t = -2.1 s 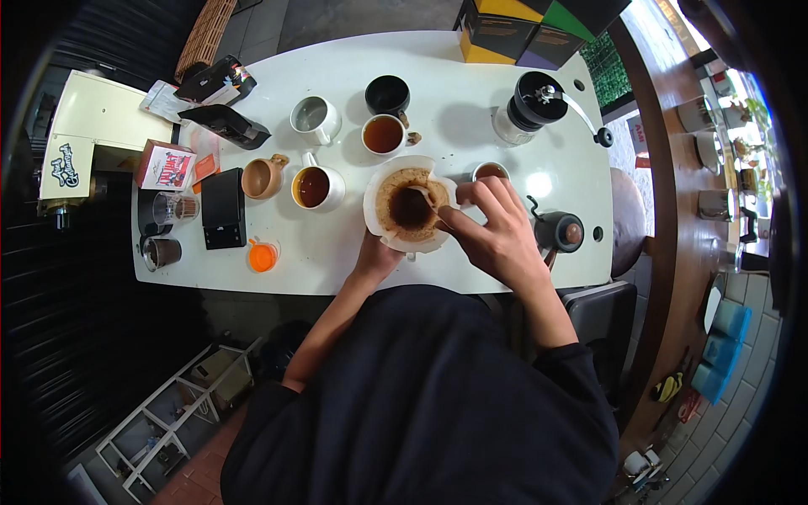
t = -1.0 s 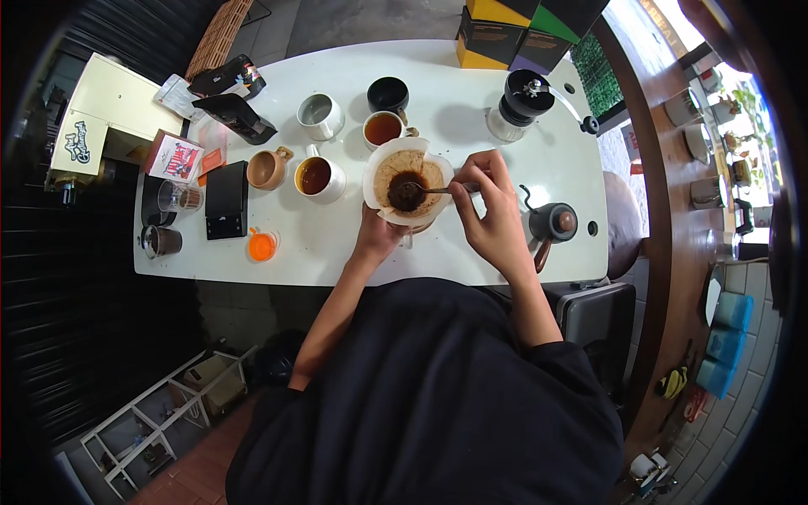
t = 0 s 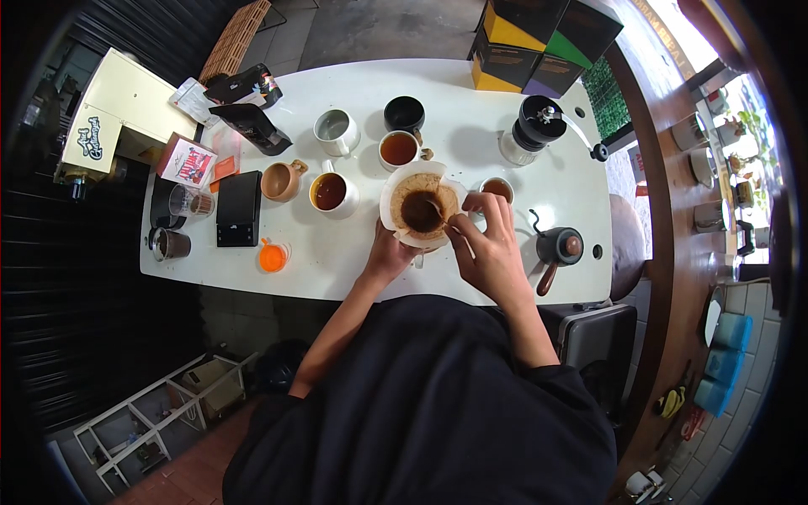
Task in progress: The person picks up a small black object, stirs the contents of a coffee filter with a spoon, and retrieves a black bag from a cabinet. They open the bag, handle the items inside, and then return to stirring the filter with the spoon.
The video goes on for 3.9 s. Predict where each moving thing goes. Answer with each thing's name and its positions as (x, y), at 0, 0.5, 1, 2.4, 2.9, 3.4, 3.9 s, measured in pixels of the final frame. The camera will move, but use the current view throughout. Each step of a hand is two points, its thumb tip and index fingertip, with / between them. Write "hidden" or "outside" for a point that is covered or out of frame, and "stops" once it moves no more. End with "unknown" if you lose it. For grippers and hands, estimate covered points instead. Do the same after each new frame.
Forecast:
right hand: (451, 233)/(451, 222) (445, 243)/(451, 232) (458, 247)/(461, 239) (466, 239)/(473, 230) (449, 231)/(453, 221) (438, 238)/(441, 226) (445, 241)/(451, 233)

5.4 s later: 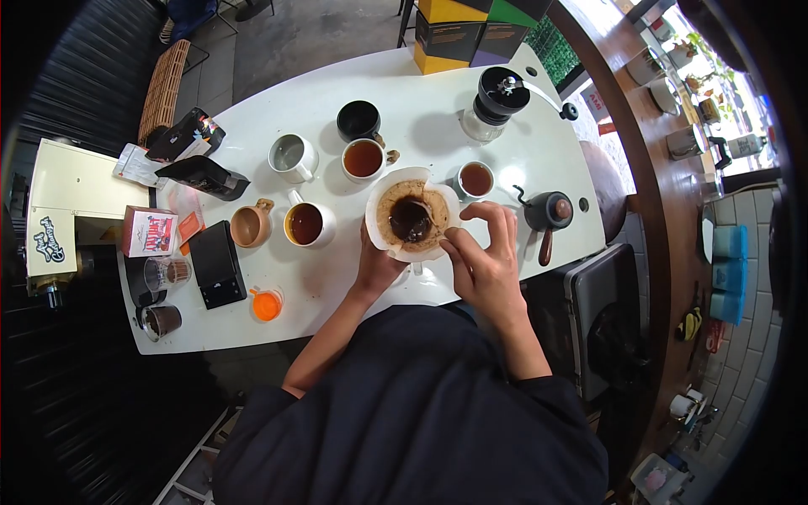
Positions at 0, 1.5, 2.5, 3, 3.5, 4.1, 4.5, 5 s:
small metal spoon: (432, 221) (424, 232) (427, 240) (428, 221) (428, 221) (421, 240) stops
right hand: (446, 245)/(448, 234) (437, 249)/(437, 237) (443, 265)/(444, 252) (444, 239)/(444, 229) (441, 247)/(439, 237) (432, 260)/(431, 252) (438, 270)/(440, 262) (437, 260)/(434, 253)

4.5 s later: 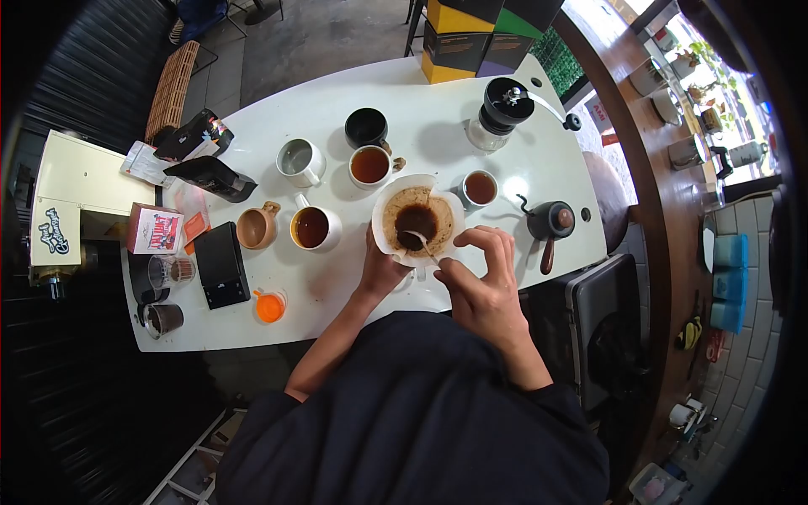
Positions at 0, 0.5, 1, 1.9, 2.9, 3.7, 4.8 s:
small metal spoon: (427, 249) (426, 245) (431, 231) (428, 241) (438, 243) stops
right hand: (442, 275)/(444, 267) (441, 265)/(439, 258) (444, 248)/(444, 238) (440, 261)/(438, 246) (451, 259)/(459, 255) (454, 260)/(451, 246) (455, 259)/(455, 245)

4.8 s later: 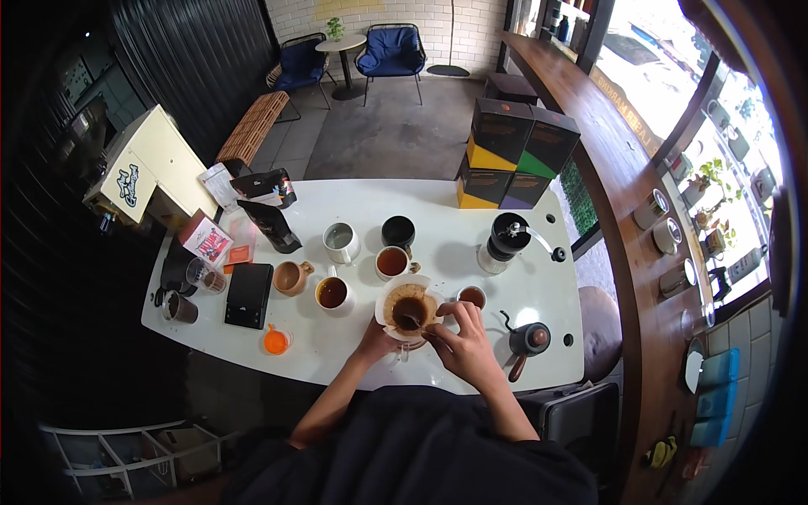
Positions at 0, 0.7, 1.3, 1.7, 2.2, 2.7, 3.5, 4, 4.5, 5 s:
right hand: (428, 339)/(430, 328) (437, 325)/(433, 316) (433, 329)/(437, 320) (426, 326)/(428, 318) (428, 332)/(429, 322) (429, 325)/(431, 315) stops

